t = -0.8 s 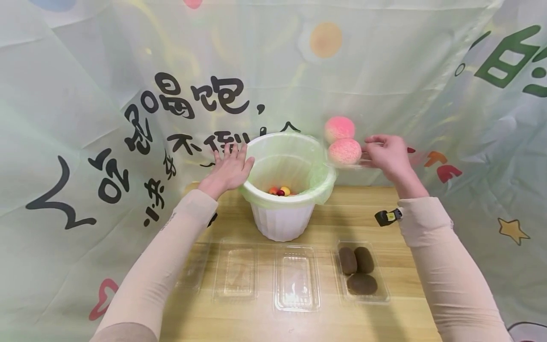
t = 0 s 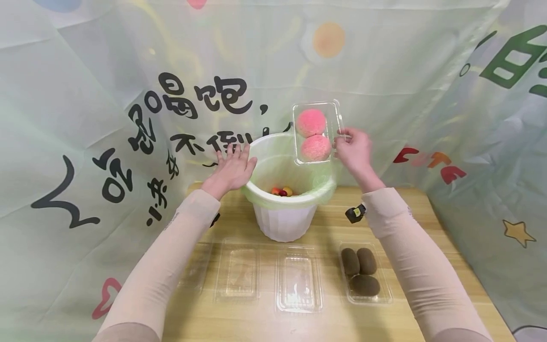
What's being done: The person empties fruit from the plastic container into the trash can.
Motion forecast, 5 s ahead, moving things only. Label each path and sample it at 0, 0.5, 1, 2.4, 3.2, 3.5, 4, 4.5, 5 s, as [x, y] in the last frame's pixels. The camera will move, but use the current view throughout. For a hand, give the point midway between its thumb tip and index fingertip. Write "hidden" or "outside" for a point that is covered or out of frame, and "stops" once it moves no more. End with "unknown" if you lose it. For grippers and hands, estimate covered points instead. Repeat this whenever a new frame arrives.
clear plastic peach container: [317, 132] [308, 132] [305, 131] [300, 126] [300, 124] [301, 121] [304, 118] [307, 117] [322, 115]
pink peach: [311, 123] [298, 125] [298, 120] [293, 120] [292, 119] [281, 133] [297, 189] stops
pink peach: [315, 147] [305, 149] [304, 146] [302, 145] [302, 142] [301, 145] hidden hidden hidden
right hand: [343, 135] [332, 133] [332, 130] [329, 125] [328, 123] [331, 121] [335, 121] [335, 121] [351, 120]

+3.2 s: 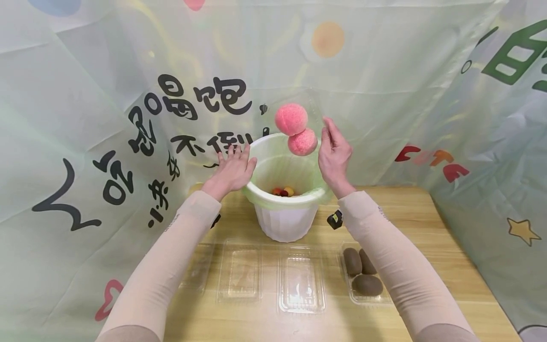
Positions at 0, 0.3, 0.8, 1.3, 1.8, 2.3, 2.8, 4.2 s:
clear plastic peach container: [299, 123] [300, 121] [304, 117] [306, 117] [322, 114] [352, 119] [366, 135] [362, 182]
pink peach: [291, 119] [281, 133] [297, 188] stops
right hand: [328, 122] [331, 121] [334, 120] [335, 120] [350, 119] [376, 124] [392, 135] [384, 187]

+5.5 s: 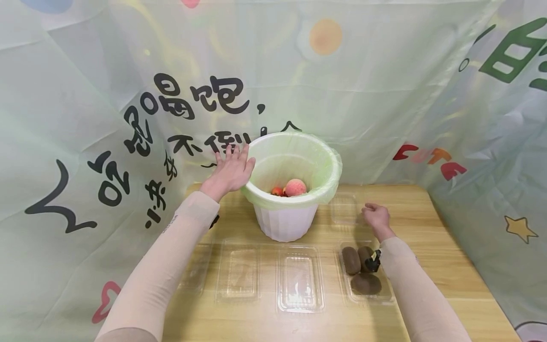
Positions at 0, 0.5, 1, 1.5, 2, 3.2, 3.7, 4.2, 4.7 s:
clear plastic kiwi container: [364, 273] [364, 273] [364, 273] [364, 273] [364, 273] [364, 272] [364, 273] [367, 260] [374, 232]
brown kiwi: [351, 260] [351, 260] [351, 260] [351, 260] [351, 260] [350, 259] [351, 258] [357, 245] [364, 216]
brown kiwi: [366, 258] [366, 258] [366, 258] [366, 258] [366, 258] [368, 261] [369, 262] [375, 251] [384, 222]
brown kiwi: [366, 284] [366, 284] [366, 284] [366, 284] [366, 284] [365, 285] [364, 285] [366, 270] [372, 242]
right hand: [371, 207] [371, 213] [375, 216] [382, 221] [389, 238] [382, 267] [384, 268] [390, 257] [398, 230]

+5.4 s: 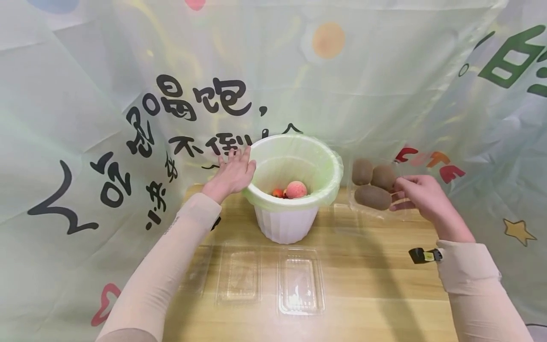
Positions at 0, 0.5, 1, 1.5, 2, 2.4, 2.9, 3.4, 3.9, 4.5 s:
clear plastic kiwi container: [374, 187] [355, 162] [337, 147] [321, 140] [314, 136] [311, 135] [310, 135] [310, 136] [312, 129] [317, 129]
brown kiwi: [362, 172] [343, 146] [326, 132] [307, 134] [299, 132] [295, 132] [293, 135] [294, 139] hidden hidden
brown kiwi: [384, 177] [366, 150] [347, 136] [328, 135] [320, 130] [315, 131] [314, 131] [314, 133] hidden hidden
brown kiwi: [373, 197] [356, 178] [335, 165] [319, 160] [313, 154] [310, 153] [309, 153] [310, 156] hidden hidden
right hand: [398, 190] [380, 159] [361, 146] [345, 133] [338, 124] [334, 122] [334, 121] [335, 121] [340, 117] [344, 117]

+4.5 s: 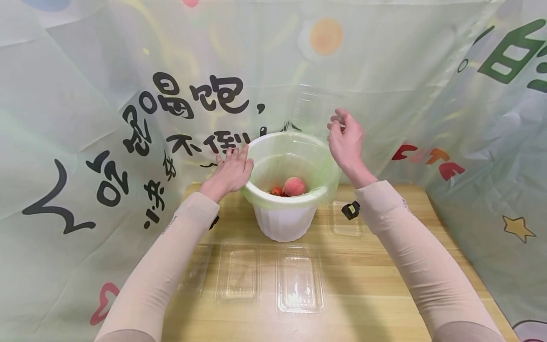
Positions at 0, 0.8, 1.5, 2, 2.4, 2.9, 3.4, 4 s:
clear plastic kiwi container: [315, 126] [347, 129] [379, 153] [370, 178] [367, 206] [361, 236] [357, 260] [354, 269]
right hand: [342, 115] [371, 117] [398, 148] [396, 172] [387, 199] [379, 229] [372, 251] [373, 260]

